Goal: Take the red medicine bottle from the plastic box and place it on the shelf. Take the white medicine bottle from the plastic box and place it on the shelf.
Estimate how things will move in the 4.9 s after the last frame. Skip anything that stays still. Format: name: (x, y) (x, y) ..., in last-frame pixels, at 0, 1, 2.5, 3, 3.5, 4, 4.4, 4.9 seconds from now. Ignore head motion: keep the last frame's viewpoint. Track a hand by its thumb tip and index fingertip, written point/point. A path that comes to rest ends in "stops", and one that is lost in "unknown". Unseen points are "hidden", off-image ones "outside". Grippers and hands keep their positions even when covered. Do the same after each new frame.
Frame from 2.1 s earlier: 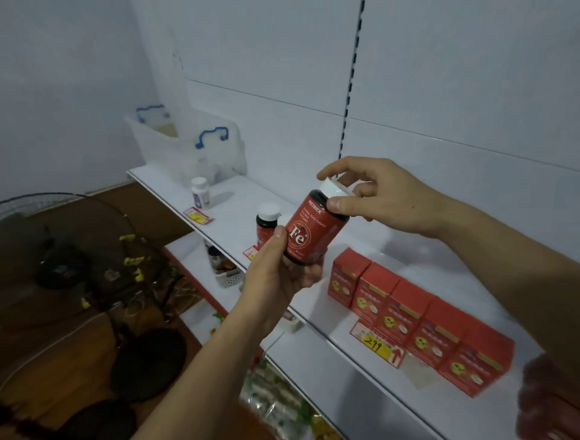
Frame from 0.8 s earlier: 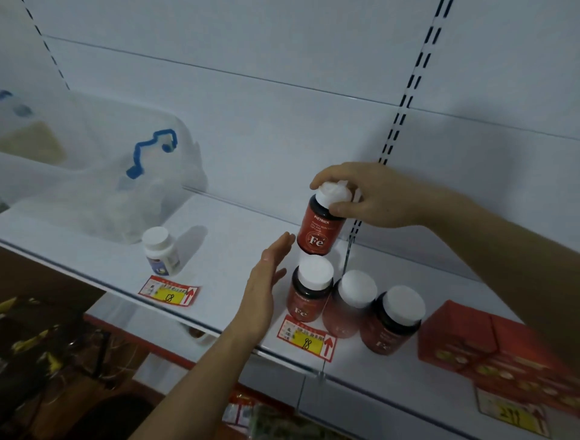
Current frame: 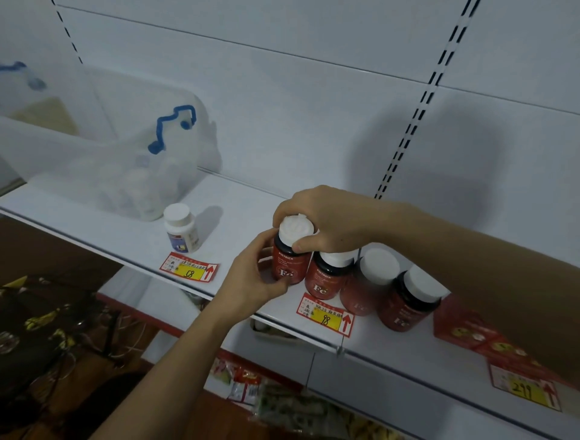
small white bottle with blue label: hidden hidden (119, 151) (146, 168) (125, 125) (154, 45) (297, 180) (522, 405)
small white bottle with blue label: hidden hidden (88, 167) (79, 155) (70, 143) (68, 41) (162, 106) (372, 294)
left hand: (293, 281)/(284, 234) (287, 278)/(279, 231) (31, 93)/(51, 88) unknown
right hand: (292, 246)/(275, 226) (287, 235)/(278, 210) (103, 109)/(104, 103) (132, 157)/(139, 157) (104, 120)/(124, 115) (176, 42)/(174, 31) (343, 111)/(312, 131) outside/(522, 331)

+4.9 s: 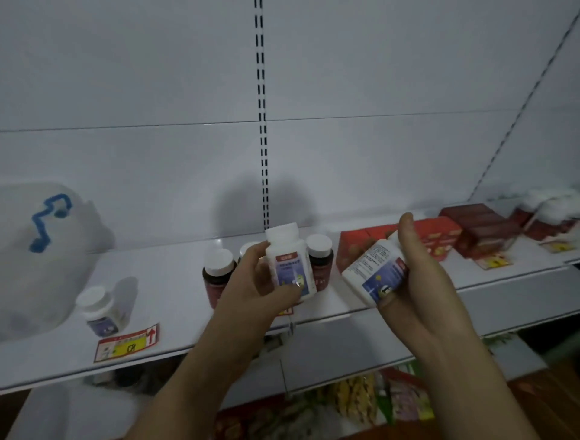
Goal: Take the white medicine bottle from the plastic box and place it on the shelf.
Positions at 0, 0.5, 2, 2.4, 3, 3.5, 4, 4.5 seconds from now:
small white bottle with blue label: (377, 270) (314, 273) (138, 304) stops
small white bottle with blue label: (290, 263) (239, 291) (79, 338) (120, 283) (173, 286) (176, 295) stops
left hand: (298, 292)/(294, 252) (248, 321)/(246, 277) (79, 368)/(68, 339) (117, 314)/(106, 281) (117, 325)/(92, 290) (117, 329)/(99, 297) (116, 330)/(101, 300) (56, 317)/(63, 292)
right hand: (400, 217)/(360, 235) (325, 247)/(308, 239) (134, 306)/(128, 273) (94, 282)/(86, 256) (160, 288)/(151, 266) (163, 296)/(155, 275) (161, 304)/(157, 279) (112, 246)/(121, 227)

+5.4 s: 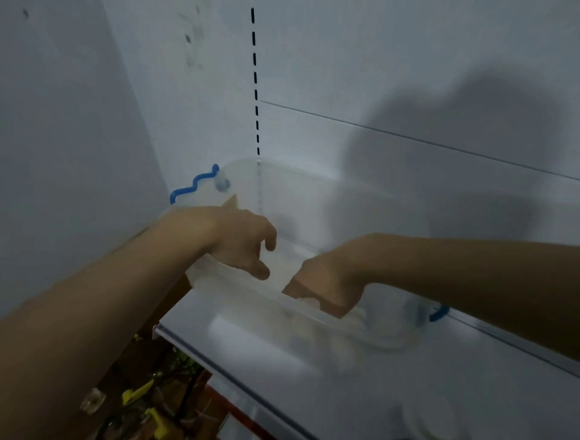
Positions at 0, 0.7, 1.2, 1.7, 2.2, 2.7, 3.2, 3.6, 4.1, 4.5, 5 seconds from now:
small white bottle with blue label: hidden (294, 245) (273, 199) (366, 196) (496, 306) outside outside outside (502, 408) (555, 386) (499, 407)
small white bottle with blue label: hidden (352, 295) (330, 250) (469, 182) outside (486, 348) (427, 357) (430, 370) (427, 368) stops
left hand: (271, 274)/(276, 246) (288, 272)/(295, 251) (303, 207)/(285, 194) (381, 151)/(391, 178) (515, 266)/(536, 275) (426, 411)/(420, 391) outside outside/(390, 393) (542, 439)/(486, 383) outside/(403, 362) outside/(413, 369)
right hand: (318, 317)/(304, 316) (317, 263)/(350, 261) (312, 238)/(319, 229) (508, 180)/(520, 183) outside (508, 343)/(493, 314) (438, 366)/(412, 345) (447, 387)/(415, 358) (532, 389)/(485, 338) (577, 378)/(543, 344) (516, 406)/(482, 379)

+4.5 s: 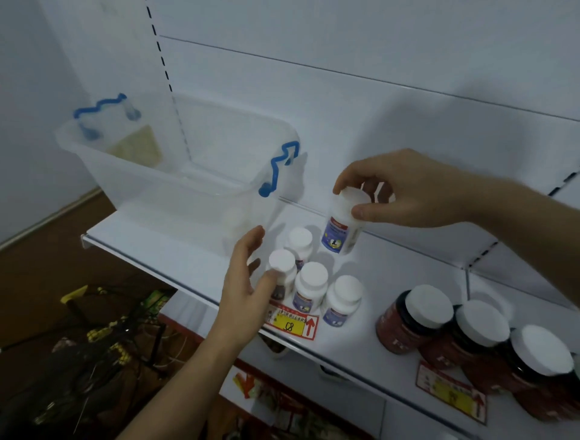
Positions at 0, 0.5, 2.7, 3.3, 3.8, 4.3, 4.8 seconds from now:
small white bottle with blue label: (343, 220) (329, 255) (322, 253) stops
small white bottle with blue label: (237, 230) (237, 230) (222, 192) (212, 90) (293, 121) (365, 235) (358, 260)
left hand: (275, 267)/(262, 230) (279, 298)/(279, 242) (178, 151)/(185, 175) (218, 118)/(201, 88) (281, 163)/(268, 124) (321, 250)/(322, 216) (323, 264)/(323, 236)
right hand: (354, 212)/(337, 193) (339, 252)/(319, 238) (219, 198)/(208, 203) (241, 76)/(236, 64) (321, 94)/(306, 82) (368, 227)/(356, 206) (355, 262)/(349, 239)

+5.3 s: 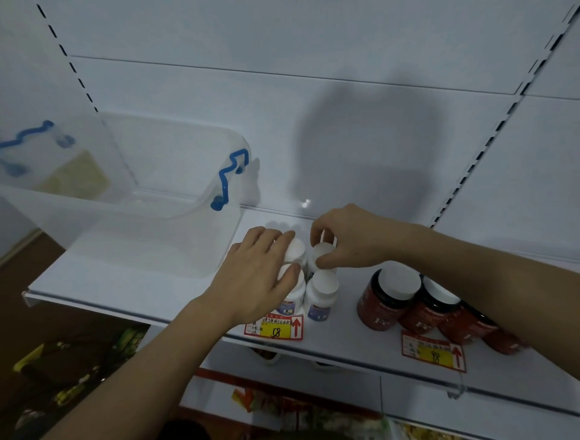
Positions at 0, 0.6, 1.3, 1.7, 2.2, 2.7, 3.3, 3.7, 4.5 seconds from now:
small white bottle with blue label: (254, 281) (254, 281) (257, 282) (256, 282) (255, 278) (249, 278) (244, 280) (246, 277) (269, 284)
small white bottle with blue label: (292, 290) (292, 290) (288, 288) (288, 286) (286, 284) (279, 283) (274, 285) (275, 283) hidden
small white bottle with blue label: (321, 295) (321, 295) (321, 293) (320, 291) (319, 288) (314, 288) (309, 288) (311, 287) (308, 291)
small white bottle with blue label: (295, 252) (295, 252) (293, 254) (294, 250) (294, 249) (288, 249) (284, 249) (285, 248) (279, 245)
left hand: (297, 261)/(291, 236) (264, 289)/(240, 238) (286, 315)/(265, 235) (286, 307)/(267, 237) (287, 304)/(269, 242) (280, 308)/(263, 239) (272, 307)/(255, 246) (270, 310)/(258, 248) (301, 276)/(283, 210)
right hand: (316, 260)/(313, 243) (316, 281)/(326, 231) (289, 311)/(331, 256) (291, 306)/(326, 255) (290, 307)/(323, 249) (285, 304)/(318, 249) (280, 303)/(312, 249) (282, 302)/(313, 248) (360, 289)/(392, 245)

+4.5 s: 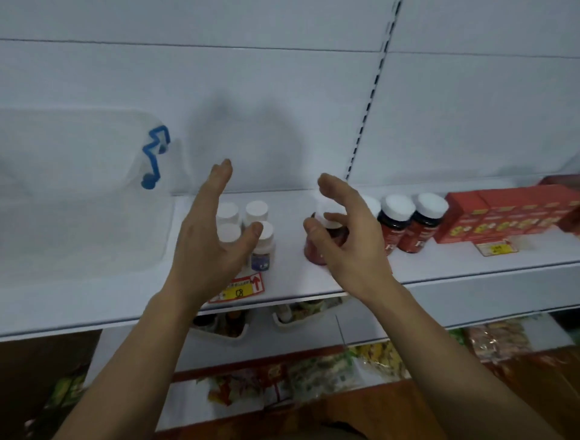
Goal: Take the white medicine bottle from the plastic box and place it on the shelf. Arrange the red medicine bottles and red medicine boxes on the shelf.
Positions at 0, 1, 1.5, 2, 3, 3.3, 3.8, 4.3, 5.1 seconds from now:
red Fe bottle with white cap: (324, 236) (329, 195) (361, 188) (370, 189) (351, 192) stops
red Fe bottle with white cap: (422, 223) (432, 189) (392, 186) (401, 186) (383, 191) (387, 186) stops
red medicine box: (460, 217) (460, 217) (460, 217) (460, 217) (460, 217) (460, 217) (460, 217) (456, 212) (459, 178)
red medicine box: (555, 208) (555, 208) (555, 208) (555, 208) (555, 208) (555, 208) (551, 209) (548, 210) (510, 181)
left hand: (257, 223)/(226, 167) (335, 183)/(338, 157) (375, 189)/(373, 171) (391, 248)/(339, 183) (371, 251)/(352, 186) (386, 221)/(339, 175) (488, 178)/(479, 143) (474, 212)/(468, 191) (478, 177)/(467, 155)
right hand: (309, 218)/(325, 178) (429, 185)/(413, 164) (387, 191)/(374, 176) (397, 234)/(406, 176) (384, 252)/(388, 190) (396, 242)/(401, 179) (535, 177)/(523, 150) (574, 209)/(559, 192) (539, 181)/(522, 160)

